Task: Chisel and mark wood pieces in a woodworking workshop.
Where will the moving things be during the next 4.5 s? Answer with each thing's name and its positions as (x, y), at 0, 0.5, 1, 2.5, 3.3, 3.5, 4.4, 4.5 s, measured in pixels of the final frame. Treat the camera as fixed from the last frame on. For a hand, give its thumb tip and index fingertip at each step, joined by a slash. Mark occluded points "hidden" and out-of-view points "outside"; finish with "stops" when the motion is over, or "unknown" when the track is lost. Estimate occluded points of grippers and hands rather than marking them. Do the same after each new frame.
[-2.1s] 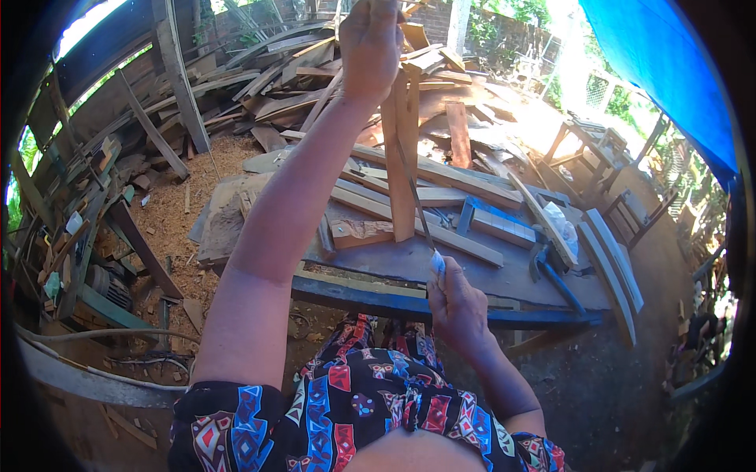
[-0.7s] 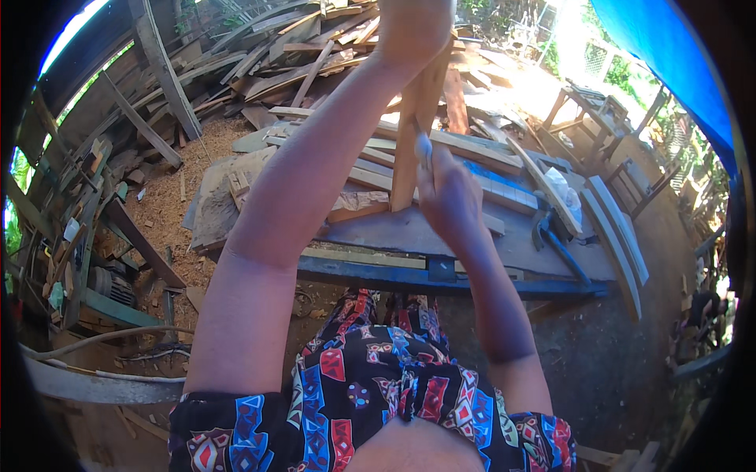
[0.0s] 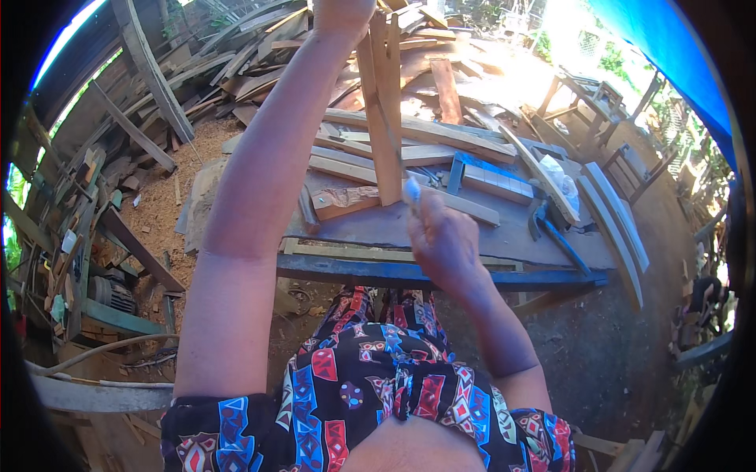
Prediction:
tapered wooden slat with cut-out slots: (380, 77) (395, 78) (408, 79) (423, 81) (396, 78) (393, 77) (394, 75) (387, 76)
long metal file with white wrapped handle: (405, 168) (399, 125) (409, 119) (418, 108) (409, 138) (409, 145) (399, 112) (398, 124)
right hand: (415, 207)/(425, 208) (409, 170)/(418, 170) (413, 151)/(421, 155) (419, 144)/(426, 148) (420, 193)/(426, 189) (419, 205)/(424, 199) (406, 152)/(416, 155) (409, 173)/(419, 172)

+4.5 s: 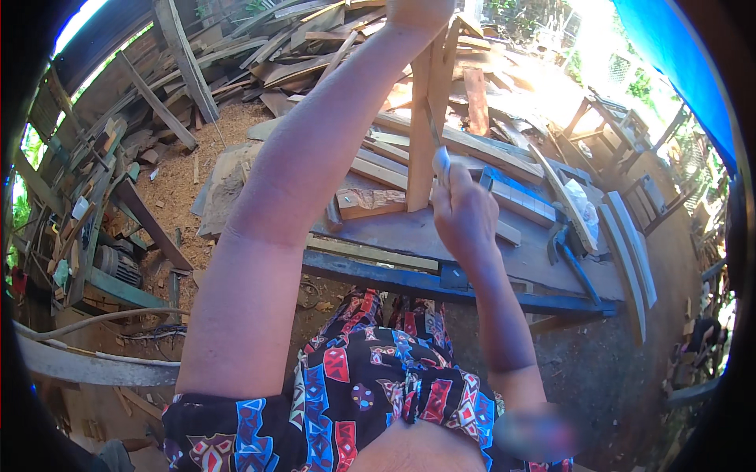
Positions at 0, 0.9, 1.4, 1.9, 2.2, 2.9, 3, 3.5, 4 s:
tapered wooden slat with cut-out slots: (432, 83) (435, 82) (462, 88) (433, 83) (419, 82) (426, 85) (428, 84) (418, 91) (436, 91)
long metal file with white wrapped handle: (436, 132) (446, 170) (453, 113) (442, 155) (433, 145) (437, 158) (444, 178) (436, 159) (438, 138)
right hand: (442, 185)/(451, 184) (449, 234)/(456, 229) (450, 145)/(457, 153) (445, 215)/(453, 209) (441, 203)/(449, 202) (444, 223)/(451, 219) (450, 244)/(457, 239) (441, 219)/(449, 216) (440, 191)/(450, 187)

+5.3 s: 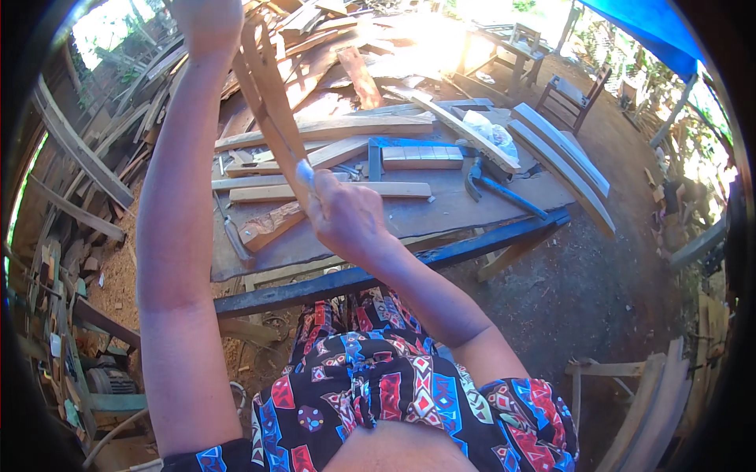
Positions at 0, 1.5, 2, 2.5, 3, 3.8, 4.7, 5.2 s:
tapered wooden slat with cut-out slots: (266, 94) (263, 103) (246, 106) (237, 105) (239, 98) (244, 101) (247, 103) (272, 81)
long metal file with white wrapped handle: (289, 147) (290, 204) (354, 163) (386, 158) (376, 157) (387, 160) (403, 160) (405, 158)
left hand: outside outside outside (163, 0)/outside outside outside/(233, 8) outside/(230, 7) outside
right hand: (317, 198)/(323, 192) (314, 244)/(319, 236) (377, 233)/(380, 227) (384, 199)/(383, 201) (383, 203)/(384, 198) (390, 201)/(391, 194) (403, 199)/(407, 195) (392, 198)/(400, 196)

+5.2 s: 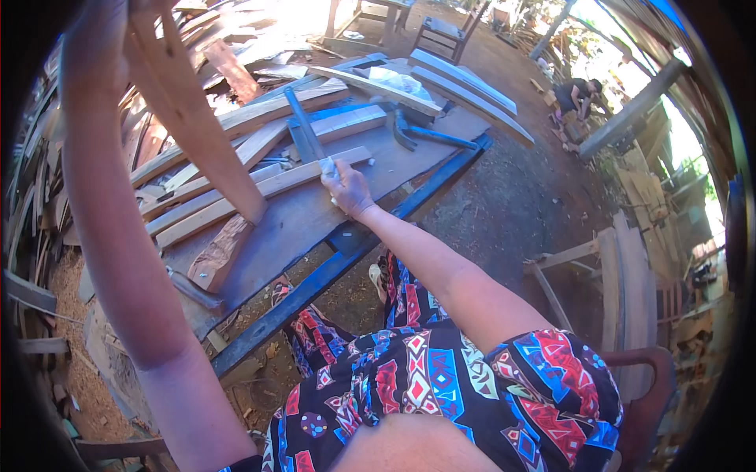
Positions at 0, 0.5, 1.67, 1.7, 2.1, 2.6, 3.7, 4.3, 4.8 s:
tapered wooden slat with cut-out slots: (171, 88) (141, 131) (171, 104) (171, 99) (162, 110) (159, 114) (177, 92) (184, 95) (195, 86)
long metal file with white wrapped handle: (311, 136) (291, 143) (266, 180) (262, 179) (246, 193) (248, 199) (215, 154) (217, 150) (224, 144)
right hand: (312, 180)/(318, 175) (302, 184)/(307, 176) (314, 229)/(307, 197) (312, 235)/(306, 204) (308, 251)/(301, 226) (309, 257)/(302, 234) (250, 191)/(259, 186) (255, 190)/(262, 182) (259, 185)/(267, 177)

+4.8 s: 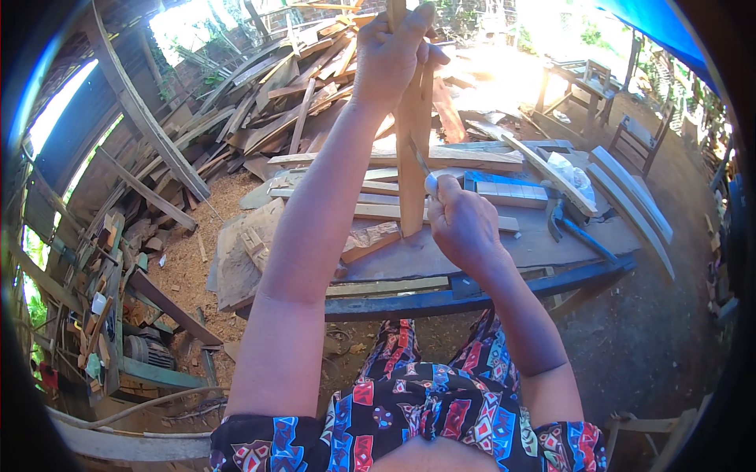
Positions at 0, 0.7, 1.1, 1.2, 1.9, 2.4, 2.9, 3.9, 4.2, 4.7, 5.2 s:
tapered wooden slat with cut-out slots: (413, 113) (393, 118) (410, 119) (415, 117) (395, 118) (401, 119) (391, 118) (382, 119) (392, 118) (398, 118) (421, 122)
long metal file with white wrapped handle: (422, 162) (424, 198) (421, 173) (422, 168) (423, 199) (423, 189) (418, 196) (421, 211) (414, 188) (421, 197) (424, 167)
left hand: (418, 12)/(420, 36) (398, 8)/(403, 35) (411, 12)/(416, 39) (423, 13)/(424, 40) (397, 12)/(402, 41) (411, 11)/(415, 40) (389, 13)/(398, 39) (380, 10)/(387, 40) (381, 10)/(394, 41) (399, 10)/(409, 37) (432, 16)/(435, 50)
right hand: (434, 201)/(442, 199) (446, 249)/(451, 243) (430, 210)/(439, 210) (433, 206)/(441, 207) (442, 253)/(450, 251) (441, 235)/(450, 233) (431, 233)/(439, 232) (444, 262)/(449, 257) (428, 227)/(437, 228) (436, 239)/(444, 239) (432, 199)/(442, 203)

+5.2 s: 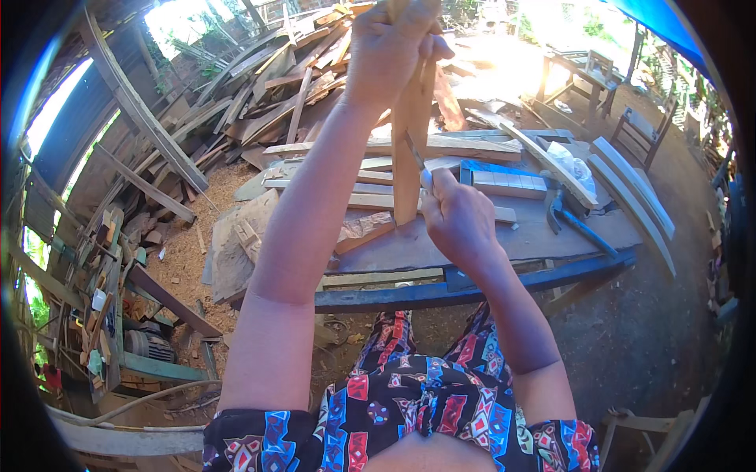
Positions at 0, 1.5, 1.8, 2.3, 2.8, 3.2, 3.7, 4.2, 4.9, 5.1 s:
tapered wooden slat with cut-out slots: (412, 109) (386, 104) (406, 107) (408, 108) (356, 107) (369, 104) stops
long metal file with white wrapped handle: (417, 156) (428, 206) (421, 177) (419, 169) (414, 222) (422, 210) stops
left hand: outside/(427, 34) outside/(388, 18) outside/(417, 24) outside/(415, 28) (313, 5)/(331, 23) outside/(355, 24) (354, 0)/(379, 21) (355, 0)/(377, 26) (359, 1)/(382, 28) outside/(384, 28)
right hand: (425, 189)/(436, 193) (449, 263)/(452, 252) (434, 221)/(444, 222) (432, 210)/(437, 206) (436, 270)/(439, 255) (448, 274)/(452, 259) stops

